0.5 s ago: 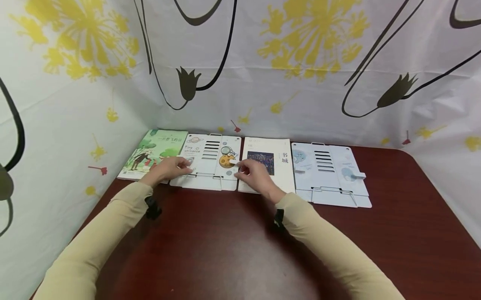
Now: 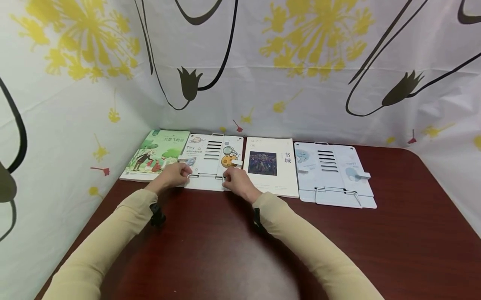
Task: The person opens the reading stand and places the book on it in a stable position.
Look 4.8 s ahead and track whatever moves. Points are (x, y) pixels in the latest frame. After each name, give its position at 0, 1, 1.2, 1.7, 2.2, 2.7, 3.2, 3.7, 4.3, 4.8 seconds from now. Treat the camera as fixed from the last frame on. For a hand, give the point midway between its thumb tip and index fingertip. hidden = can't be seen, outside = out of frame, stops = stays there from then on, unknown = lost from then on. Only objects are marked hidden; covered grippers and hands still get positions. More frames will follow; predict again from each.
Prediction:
left hand: (194, 177) (191, 178) (190, 180) (189, 173) (186, 150) (188, 152) (188, 153) (188, 149) (184, 147) (180, 130)
right hand: (228, 180) (226, 180) (225, 180) (231, 174) (250, 158) (248, 157) stops

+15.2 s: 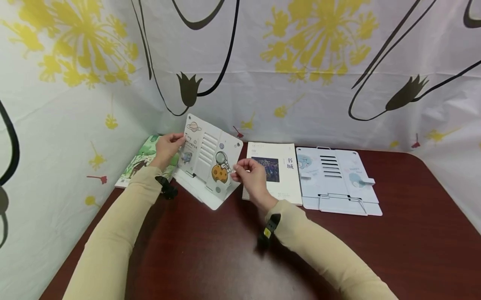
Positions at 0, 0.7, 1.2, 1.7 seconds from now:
white reading stand with astronaut cartoon: (208, 158) (211, 146) stops
right hand: (239, 165) (248, 140) stops

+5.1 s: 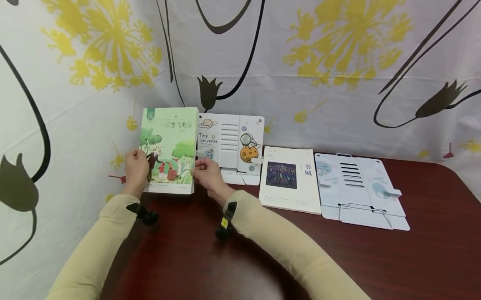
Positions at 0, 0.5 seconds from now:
green illustrated book: (169, 150) (200, 119)
left hand: (146, 153) (176, 129)
right hand: (197, 169) (233, 143)

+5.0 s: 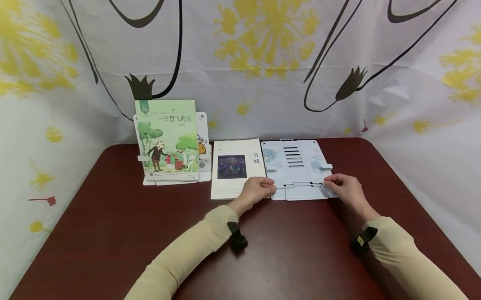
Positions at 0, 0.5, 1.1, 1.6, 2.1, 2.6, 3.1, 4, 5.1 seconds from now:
light blue reading stand: (296, 168) (296, 168) (296, 169) (296, 169) (297, 169) (297, 169) (297, 169) (299, 164) (309, 162)
left hand: (280, 186) (290, 189) (291, 191) (293, 190) (279, 171) (266, 161) (267, 159) (271, 156) (286, 126)
right hand: (329, 182) (328, 189) (329, 190) (332, 193) (341, 170) (334, 159) (330, 162) (333, 157) (350, 161)

